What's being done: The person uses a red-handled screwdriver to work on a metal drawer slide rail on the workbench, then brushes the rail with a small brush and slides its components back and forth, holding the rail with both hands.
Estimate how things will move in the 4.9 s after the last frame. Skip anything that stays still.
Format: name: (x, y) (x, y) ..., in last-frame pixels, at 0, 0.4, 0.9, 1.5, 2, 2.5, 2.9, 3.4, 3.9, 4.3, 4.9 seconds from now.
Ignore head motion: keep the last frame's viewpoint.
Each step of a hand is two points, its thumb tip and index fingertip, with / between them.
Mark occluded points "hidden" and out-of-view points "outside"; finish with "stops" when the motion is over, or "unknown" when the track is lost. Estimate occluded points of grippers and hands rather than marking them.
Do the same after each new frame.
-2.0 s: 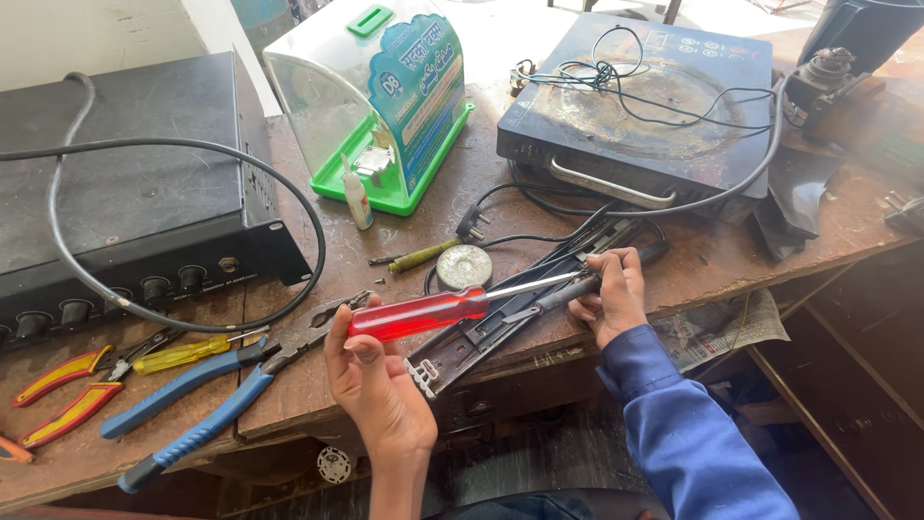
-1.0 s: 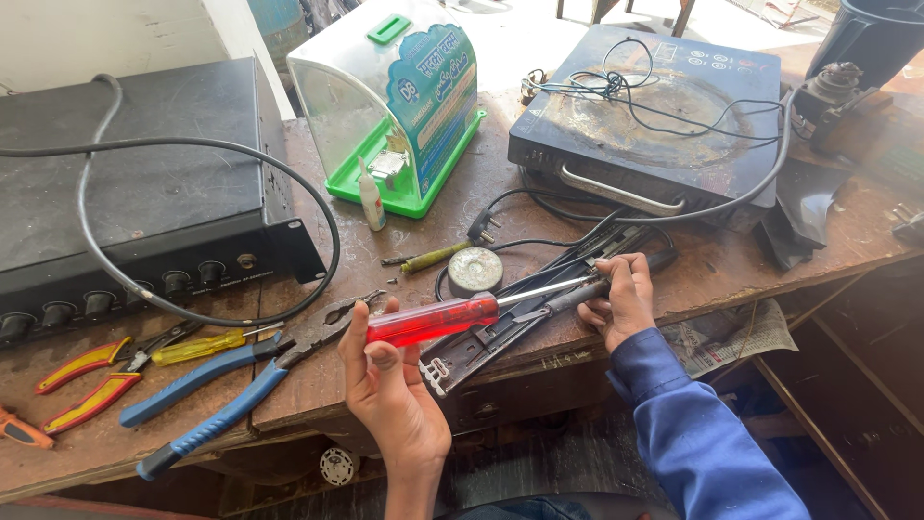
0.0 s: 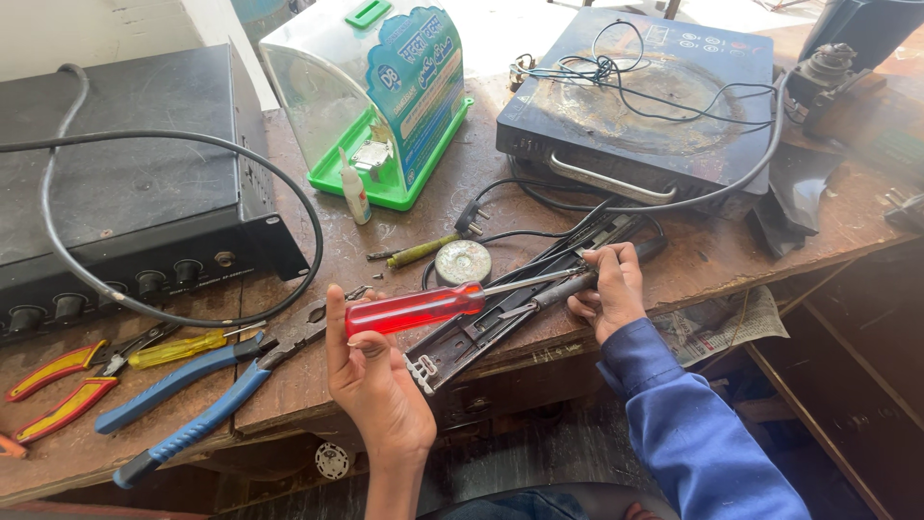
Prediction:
red-handled screwdriver: (461, 300) (456, 300) (448, 291) (442, 273) (449, 314) stops
soldering iron with black handle: (583, 280) (578, 277) (569, 269) (564, 258) (579, 289) stops
left hand: (368, 328)/(335, 290) (376, 336)/(331, 295) (365, 323)/(335, 308) (367, 300)/(334, 278) (345, 361)/(326, 330) (354, 357)/(333, 325) (347, 354)/(332, 320) (334, 351)/(334, 314) (357, 345)/(335, 315) (352, 342)/(325, 301) (350, 355)/(328, 316)
right hand: (590, 254)/(603, 255) (585, 249)/(598, 250) (578, 241)/(589, 243) (572, 233)/(580, 236) (589, 260)/(597, 262) stops

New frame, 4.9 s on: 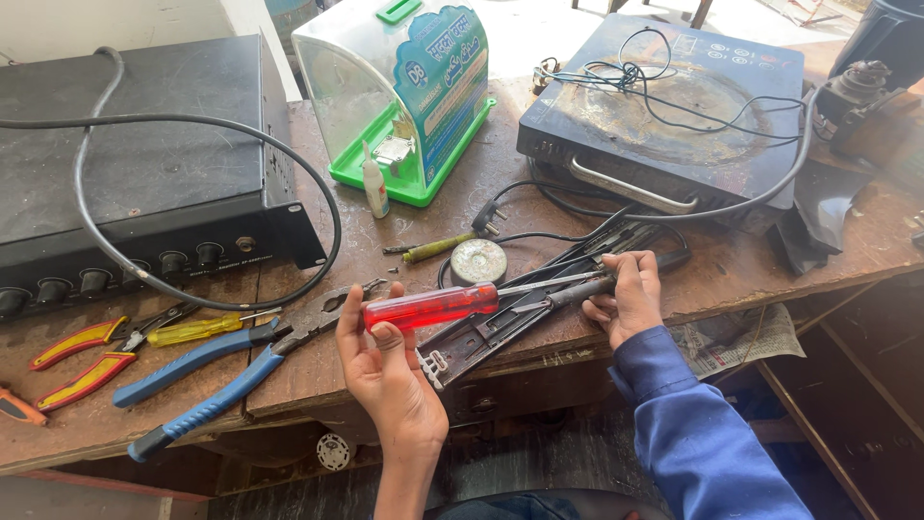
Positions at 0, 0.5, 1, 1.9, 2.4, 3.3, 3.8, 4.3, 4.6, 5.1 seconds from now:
red-handled screwdriver: (475, 299) (477, 293) (482, 297) (472, 306) (439, 298) (488, 297) (484, 289) stops
left hand: (383, 327)/(360, 292) (392, 317)/(364, 275) (400, 327)/(382, 291) (381, 359)/(403, 306) (352, 346)/(352, 312) (428, 330)/(421, 301) (397, 272)/(401, 254) (394, 267)/(413, 250) (402, 253)/(410, 227) (577, 278)/(597, 240)
right hand: (611, 258)/(620, 260) (613, 256)/(624, 261) (613, 255)/(624, 260) (613, 256)/(623, 254) (619, 254)/(628, 254) (638, 249)/(628, 244) (637, 248)/(624, 236) (631, 241)/(613, 244) (633, 240)/(613, 244) (627, 246)/(619, 242)

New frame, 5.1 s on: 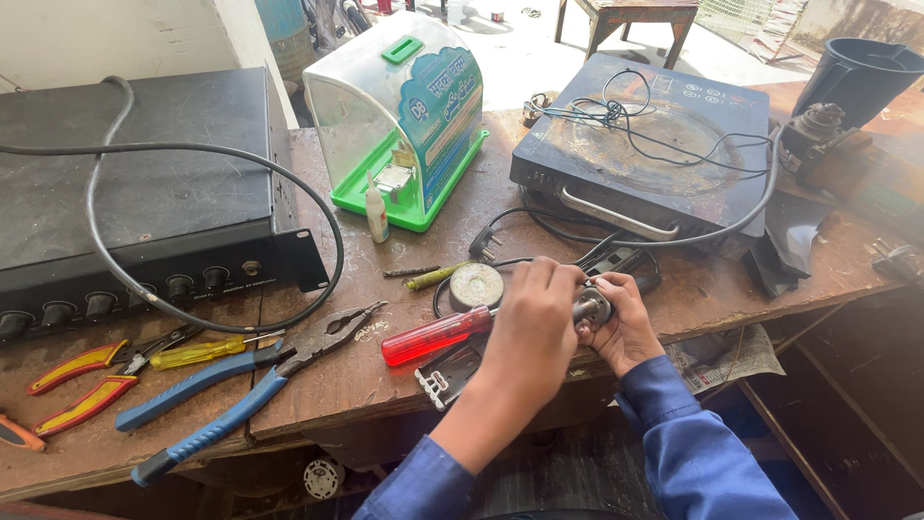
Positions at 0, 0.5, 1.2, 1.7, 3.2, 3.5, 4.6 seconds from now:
left hand: (560, 311)/(578, 276) (584, 325)/(596, 296) (569, 310)/(576, 300) (572, 307)/(578, 301) (581, 303)/(571, 257) (567, 298)/(572, 256) (572, 296)/(565, 252)
right hand: (605, 281)/(597, 278) (599, 277)/(590, 276) (588, 278)/(582, 280) (587, 279)/(580, 281) (588, 276)/(582, 278) stops

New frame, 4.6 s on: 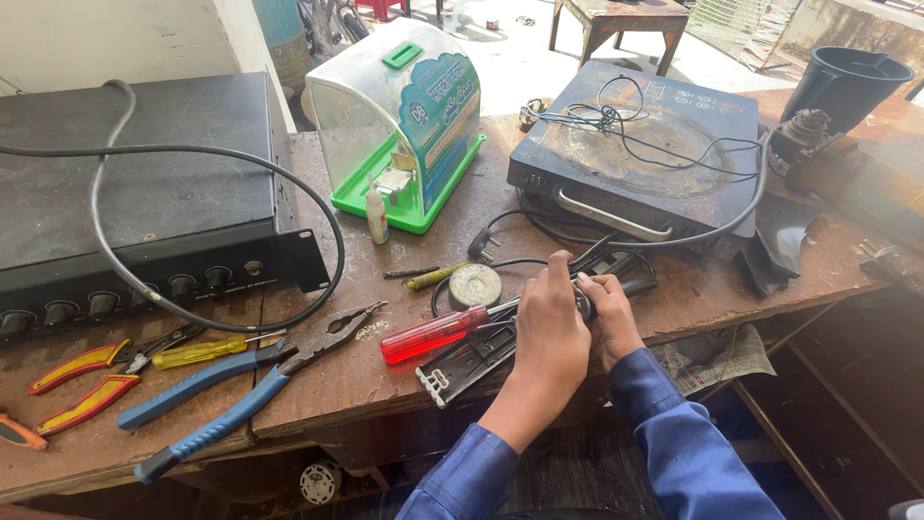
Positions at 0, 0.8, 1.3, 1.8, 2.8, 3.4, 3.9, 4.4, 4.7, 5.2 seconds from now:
red-handled screwdriver: (474, 319) (470, 321) (456, 313) (454, 327) (458, 321) (460, 321) (455, 316) (458, 303) (458, 300) (458, 291)
left hand: (574, 299)/(567, 256) (404, 360)/(389, 329) (388, 318)/(381, 307) (366, 328)/(356, 314) (373, 317)/(374, 312) (374, 347)/(341, 301) (364, 338)/(341, 296) (364, 320)/(347, 282) (356, 316)/(347, 274) (365, 307)/(345, 265)

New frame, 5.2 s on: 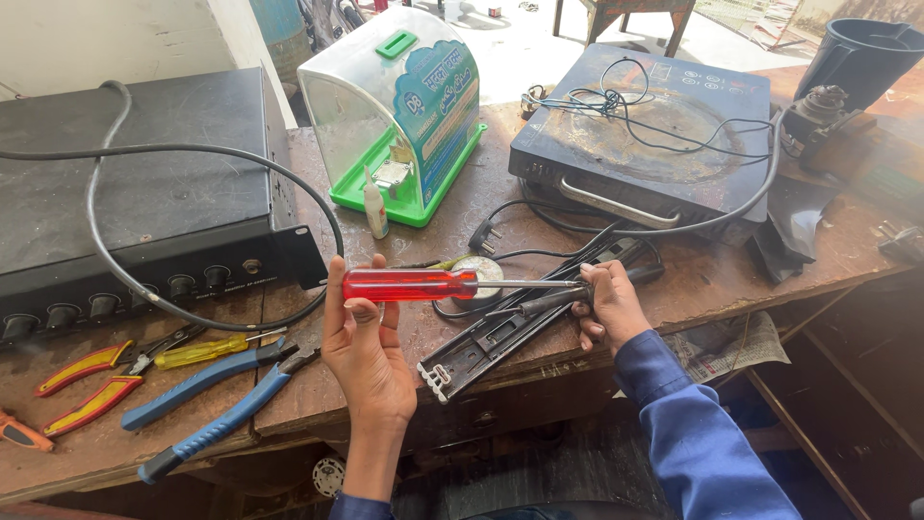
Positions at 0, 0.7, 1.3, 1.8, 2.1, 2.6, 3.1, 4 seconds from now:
left hand: (364, 303)/(344, 260) (354, 305)/(345, 264) (346, 309)/(346, 266) (354, 302)/(345, 267) (357, 307)/(347, 268) (356, 304)/(345, 268) (356, 296)/(343, 265) (360, 293)/(351, 262)

